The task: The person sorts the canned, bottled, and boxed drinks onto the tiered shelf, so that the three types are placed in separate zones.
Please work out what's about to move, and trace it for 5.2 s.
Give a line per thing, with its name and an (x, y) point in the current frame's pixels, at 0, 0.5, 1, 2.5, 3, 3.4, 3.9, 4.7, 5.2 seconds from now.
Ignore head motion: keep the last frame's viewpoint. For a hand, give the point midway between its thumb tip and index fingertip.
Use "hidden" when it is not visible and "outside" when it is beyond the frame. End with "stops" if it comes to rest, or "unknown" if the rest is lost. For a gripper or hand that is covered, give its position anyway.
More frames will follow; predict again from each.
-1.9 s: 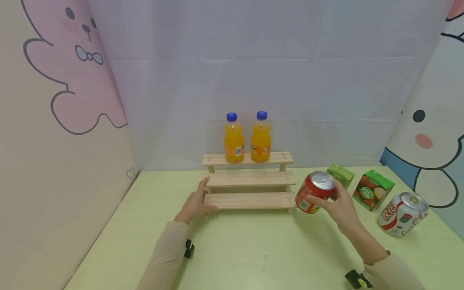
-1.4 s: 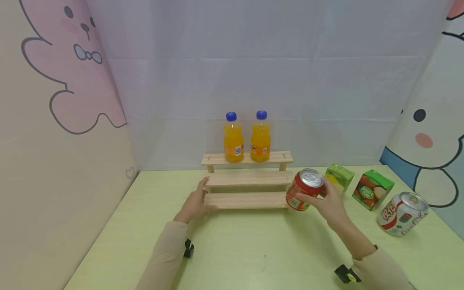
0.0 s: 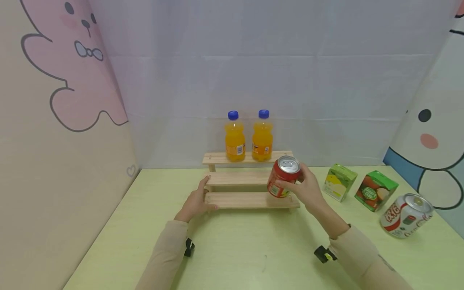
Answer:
red drink can: (283, 176) (276, 172) (269, 168) (246, 163) (239, 166) (236, 166) stops
right hand: (281, 171) (273, 167) (266, 161) (242, 156) (235, 160) (232, 159) (233, 158) (238, 160) (246, 165)

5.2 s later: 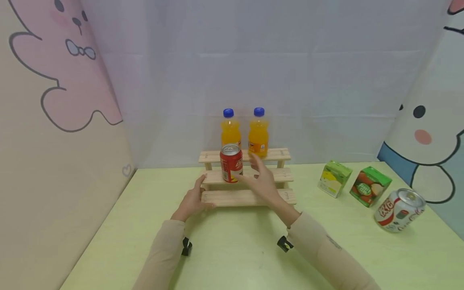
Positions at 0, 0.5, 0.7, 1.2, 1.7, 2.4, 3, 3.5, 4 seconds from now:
right hand: (242, 164) (249, 170) (252, 173) (260, 184) (278, 189) (301, 196) (324, 196) (348, 194) (370, 194)

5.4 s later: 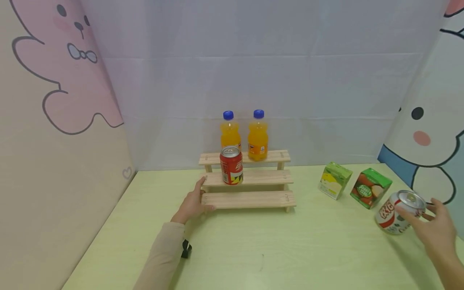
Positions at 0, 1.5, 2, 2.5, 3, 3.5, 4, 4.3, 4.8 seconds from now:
silver-white cola can: (400, 213) (402, 213) (396, 211) (386, 210) (374, 208) (359, 205) (345, 202) (336, 198) (321, 193)
right hand: (416, 205) (407, 202) (399, 202) unknown

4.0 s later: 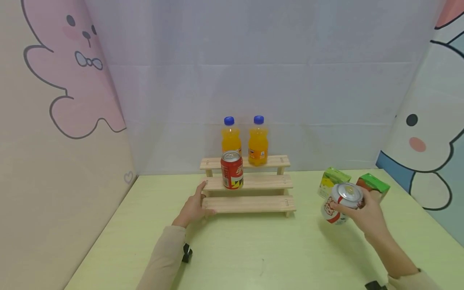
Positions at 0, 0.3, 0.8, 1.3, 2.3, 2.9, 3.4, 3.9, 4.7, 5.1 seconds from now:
silver-white cola can: (341, 204) (333, 200) (319, 196) (306, 191) (291, 179) (282, 174) (273, 171) (269, 169) stops
right hand: (341, 195) (332, 192) (317, 187) (305, 183) (289, 172) (280, 167) (271, 164) (267, 161) stops

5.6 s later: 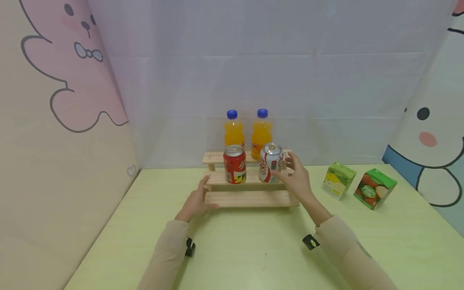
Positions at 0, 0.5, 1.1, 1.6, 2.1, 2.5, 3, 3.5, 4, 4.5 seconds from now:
right hand: (279, 161) (288, 167) (304, 173) (321, 177) (336, 180) (345, 180) (351, 175) (345, 175) stops

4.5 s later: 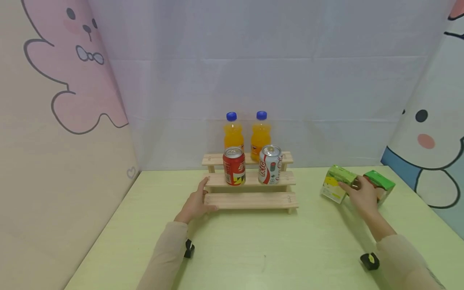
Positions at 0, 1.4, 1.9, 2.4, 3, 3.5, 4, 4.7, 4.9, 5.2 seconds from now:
light green and yellow drink carton: (338, 184) (326, 188) (316, 189) (305, 191) (293, 192) (279, 195) (266, 195) (251, 192) (248, 190) (243, 189)
right hand: (343, 179) (330, 182) (320, 183) (309, 183) (295, 186) (283, 187) (269, 187) (254, 185) (251, 184) (246, 182)

